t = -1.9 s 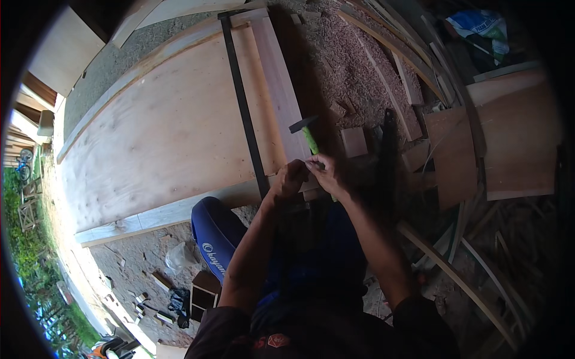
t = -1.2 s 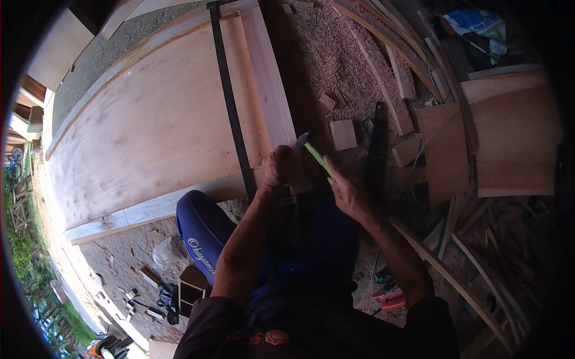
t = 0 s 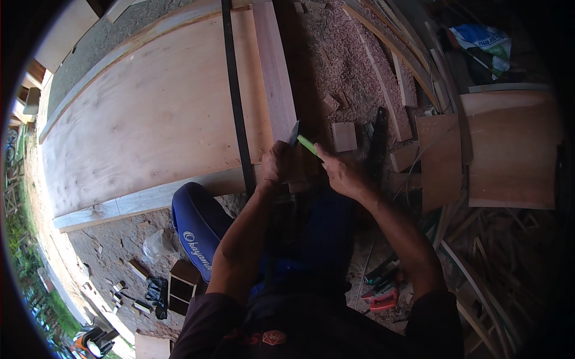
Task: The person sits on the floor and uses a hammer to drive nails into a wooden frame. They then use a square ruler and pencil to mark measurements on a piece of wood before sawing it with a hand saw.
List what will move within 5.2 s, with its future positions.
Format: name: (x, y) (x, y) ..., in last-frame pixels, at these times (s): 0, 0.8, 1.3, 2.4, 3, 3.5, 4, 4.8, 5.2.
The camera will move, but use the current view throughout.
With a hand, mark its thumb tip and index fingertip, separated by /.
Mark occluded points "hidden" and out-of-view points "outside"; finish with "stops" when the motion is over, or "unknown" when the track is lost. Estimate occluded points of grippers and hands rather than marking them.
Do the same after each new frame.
hammer with green handle: (307, 144) (309, 105) (305, 109) (312, 105) (330, 85) (315, 90) (312, 152) (325, 103) (324, 132)
left hand: (291, 149)/(287, 149) (294, 147)/(289, 145) (294, 146)/(290, 145) (254, 149)/(242, 137) stops
right hand: (327, 164)/(319, 142) (329, 128)/(321, 106) (326, 127)/(318, 110) (331, 129)/(323, 109) (339, 141)/(330, 118) (340, 125)/(331, 99) (338, 161)/(327, 136) (341, 147)/(338, 117) (332, 180)/(325, 154)

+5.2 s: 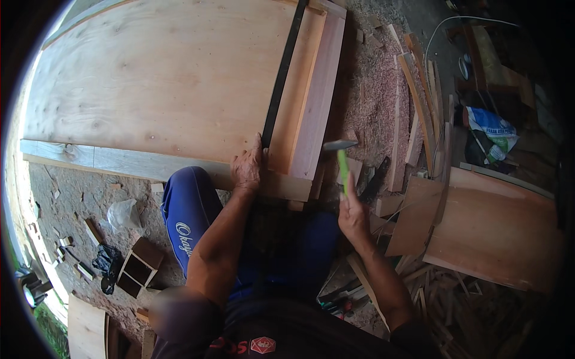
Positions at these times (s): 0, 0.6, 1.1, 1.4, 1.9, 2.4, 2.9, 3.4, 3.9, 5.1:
hammer with green handle: (343, 163) (315, 194) (308, 194) (294, 193) (370, 122) (442, 51) (480, 11) (484, 35) hidden outside
left hand: (265, 153)/(257, 134) (265, 149)/(257, 132) (266, 151)/(257, 134) (217, 155)/(221, 164) (84, 292)/(86, 284) (134, 66)/(145, 81) unknown
right hand: (334, 209)/(337, 184) (337, 227)/(330, 204) (322, 221)/(316, 202) (307, 226)/(306, 213) (340, 354)/(339, 344) (421, 248)/(414, 250) (494, 28)/(484, 22) (485, 39)/(479, 40) outside outside

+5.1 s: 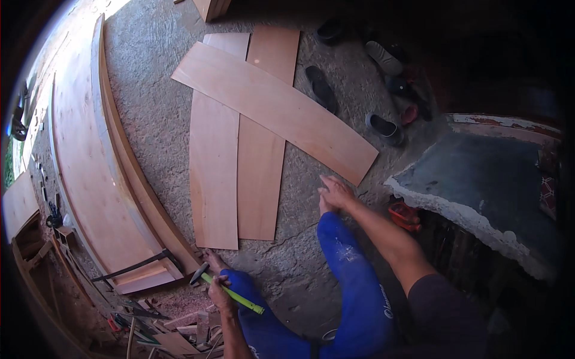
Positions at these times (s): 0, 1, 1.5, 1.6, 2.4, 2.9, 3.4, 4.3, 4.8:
hammer with green handle: (225, 290) (204, 219) (229, 221) (234, 223) (285, 274) (286, 321) (354, 323) (418, 298) (435, 279)
stack of thin plywood strips: (252, 121) (249, 156) (244, 163) (248, 164) (277, 185) (320, 137) (202, 295) outside outside
left hand: (214, 276)/(226, 277) (204, 209)/(205, 219) (228, 214)/(231, 222) (232, 217)/(234, 227) (277, 262)/(287, 260) (265, 326)/(270, 316) (345, 332)/(345, 324) (411, 308)/(410, 299) (429, 287)/(426, 280)
right hand: (324, 191)/(327, 176) (307, 156)/(314, 159) (266, 202)/(277, 192) (269, 212)/(277, 198) (339, 238)/(320, 201) (451, 199)/(394, 176) outside/(239, 354) outside outside

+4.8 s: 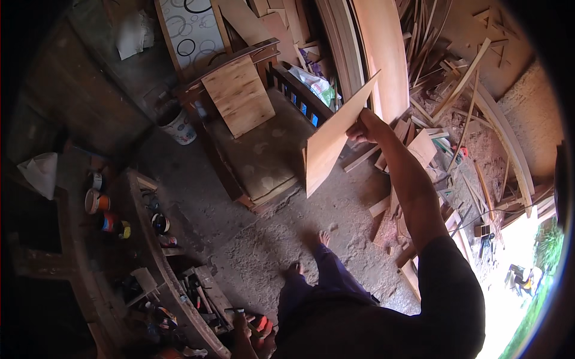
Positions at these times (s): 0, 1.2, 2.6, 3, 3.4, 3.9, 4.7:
hammer with green handle: (241, 321) (248, 298) (235, 245) (259, 217) (364, 222) (435, 323) (461, 308)
stack of thin plywood strips: (334, 139) (316, 118) (310, 124) stops
left hand: (240, 312)/(244, 313) (255, 290)/(258, 291) (241, 235)/(243, 238) (265, 201)/(268, 210) (356, 222)/(352, 230) (430, 299)/(435, 295) (452, 304)/(449, 306)
right hand: (349, 107)/(343, 125) (346, 100)/(352, 94) (329, 71)/(328, 51) (312, 160)/(316, 151) (353, 245)/(355, 236) (421, 324)/(420, 323) (455, 309)/(452, 310)

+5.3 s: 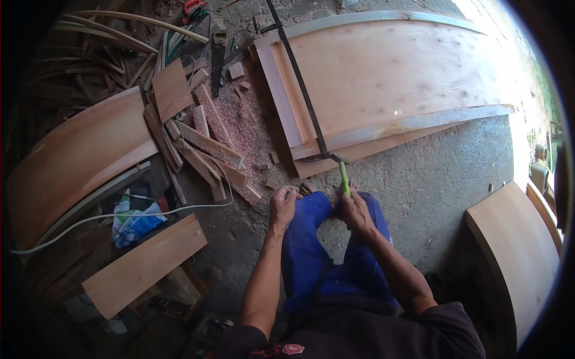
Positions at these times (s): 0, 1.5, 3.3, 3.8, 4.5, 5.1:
hammer with green handle: (344, 177) (315, 134) (313, 132) (311, 121) (312, 123) (317, 105)
left hand: (295, 190)/(298, 192) (301, 137)/(300, 137) (302, 139)/(299, 136) (301, 139)/(294, 136) (301, 139)/(296, 136) (281, 116)/(273, 114)
right hand: (344, 194)/(341, 202) (316, 150)/(319, 139) (316, 149)/(318, 137) (319, 135)/(317, 128) (319, 137)/(315, 128) (324, 131)/(323, 116)

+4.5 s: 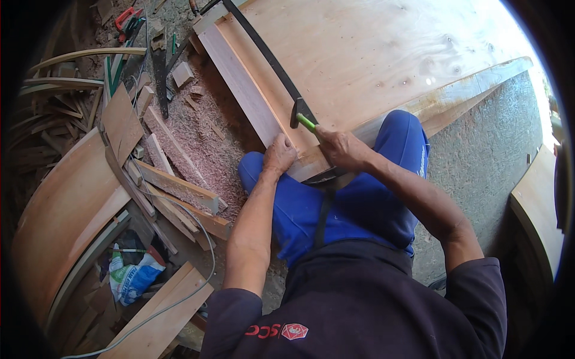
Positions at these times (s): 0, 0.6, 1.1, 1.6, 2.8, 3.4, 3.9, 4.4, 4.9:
hammer with green handle: (306, 123) (308, 91) (306, 140) (312, 81) (312, 133) (308, 142) (333, 98) (309, 128) (314, 149)
left hand: (296, 150)/(287, 147) (257, 123)/(245, 122) (260, 119)/(248, 118) (259, 124)/(248, 122) (261, 122)/(249, 121) stops
right hand: (323, 145)/(313, 131) (330, 134)/(323, 107) (333, 149)/(321, 131) (337, 128)/(330, 99) (334, 162)/(328, 141) (336, 161)/(324, 136) (338, 150)/(333, 120) (337, 155)/(328, 130) (340, 171)/(326, 143)

